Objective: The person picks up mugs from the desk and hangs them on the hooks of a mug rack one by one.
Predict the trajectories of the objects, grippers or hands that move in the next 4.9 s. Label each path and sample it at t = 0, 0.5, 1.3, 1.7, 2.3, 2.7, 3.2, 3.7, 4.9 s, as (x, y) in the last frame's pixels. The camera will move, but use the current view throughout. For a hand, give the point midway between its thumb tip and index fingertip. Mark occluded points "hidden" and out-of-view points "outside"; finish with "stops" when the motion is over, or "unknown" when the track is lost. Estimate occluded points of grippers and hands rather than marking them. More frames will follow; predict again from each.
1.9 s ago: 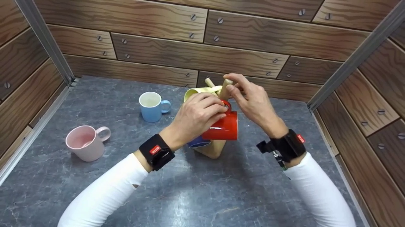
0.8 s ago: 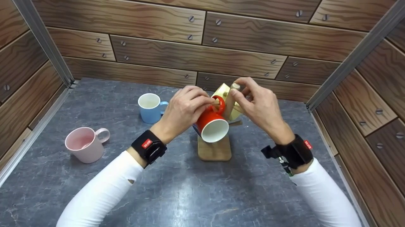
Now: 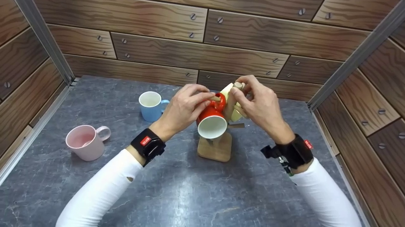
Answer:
light blue mug: (151, 107) (151, 107) (151, 107) (151, 107) (163, 103) (168, 113) (179, 138) (193, 154) (202, 159)
left hand: (217, 102) (190, 92) (173, 100) (171, 101) (166, 103) (168, 106) (179, 124) (193, 139) (205, 145)
right hand: (240, 90) (259, 84) (281, 101) (281, 106) (281, 111) (275, 114) (264, 123) (254, 131) (221, 151)

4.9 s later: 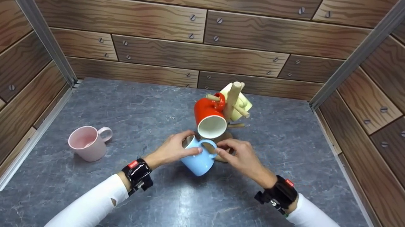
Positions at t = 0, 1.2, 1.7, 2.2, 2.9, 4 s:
light blue mug: (197, 158) (204, 151) (207, 150) (209, 149) stops
left hand: (206, 145) (208, 140) (210, 139) (210, 140) (206, 140) (150, 126)
right hand: (221, 151) (226, 144) (228, 141) (229, 139) (232, 136) (274, 124)

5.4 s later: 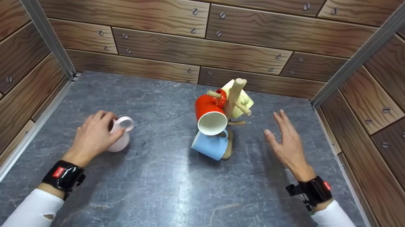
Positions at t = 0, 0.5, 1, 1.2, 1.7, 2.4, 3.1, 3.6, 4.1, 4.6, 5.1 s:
pink mug: (117, 137) (147, 137) (170, 146) (178, 151) (191, 159) (207, 163) (215, 163) (220, 160) (231, 147) (240, 138) (237, 133)
left hand: (129, 127) (158, 126) (181, 135) (188, 139) (202, 148) (216, 152) (221, 155) (218, 158) (229, 150) (239, 140) (241, 134)
right hand: (274, 125) (274, 126) (268, 130) (263, 132) (246, 139) (226, 152) (233, 150) (242, 145) (255, 133) (260, 118) (256, 113)

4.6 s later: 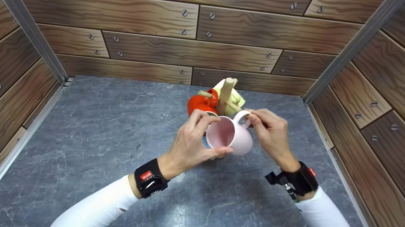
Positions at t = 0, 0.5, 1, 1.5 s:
left hand: (231, 139) (233, 132) stops
right hand: (252, 116) (248, 112) (245, 108) (244, 108)

